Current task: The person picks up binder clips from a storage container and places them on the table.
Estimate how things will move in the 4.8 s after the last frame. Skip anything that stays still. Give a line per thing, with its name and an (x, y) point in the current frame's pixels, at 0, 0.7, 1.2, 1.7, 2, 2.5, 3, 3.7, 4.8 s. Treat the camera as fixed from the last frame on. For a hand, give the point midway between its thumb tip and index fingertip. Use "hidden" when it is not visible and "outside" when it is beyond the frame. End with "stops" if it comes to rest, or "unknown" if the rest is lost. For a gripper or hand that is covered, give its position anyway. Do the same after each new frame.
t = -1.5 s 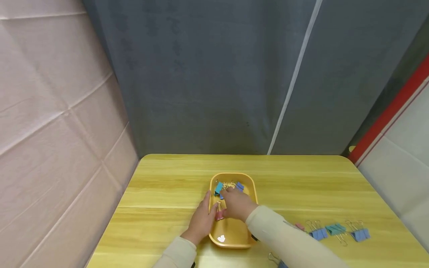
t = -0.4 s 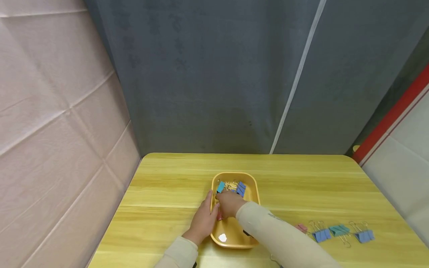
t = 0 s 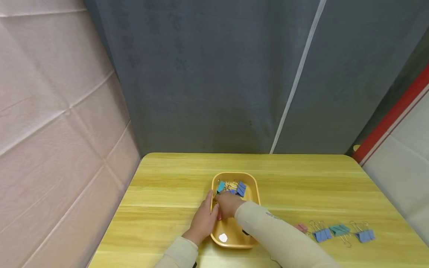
pink binder clip: (221, 217) (220, 217) (220, 217) (221, 217) (220, 216) (221, 216) (222, 214) (227, 211) (250, 212)
right hand: (218, 213) (219, 216) (221, 217) (223, 221) (224, 221) (223, 219) (224, 217) (228, 210) (249, 209)

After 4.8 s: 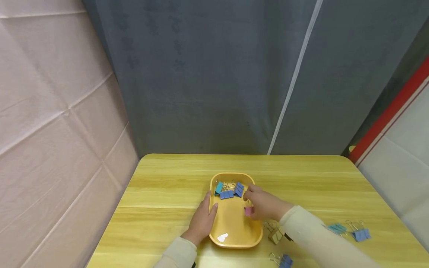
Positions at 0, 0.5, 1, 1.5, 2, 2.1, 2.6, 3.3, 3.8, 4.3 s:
pink binder clip: (248, 211) (260, 216) (270, 225) (281, 236) (290, 248) (291, 250) (293, 254) (296, 266) outside hidden
right hand: (247, 209) (258, 215) (270, 224) (278, 236) (289, 251) (291, 253) (291, 257) (293, 263) outside unknown

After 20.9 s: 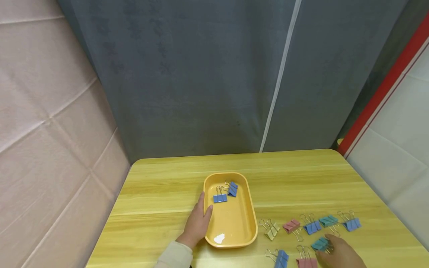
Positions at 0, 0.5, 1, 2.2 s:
right hand: (321, 249) (321, 250) (323, 248) (295, 210)

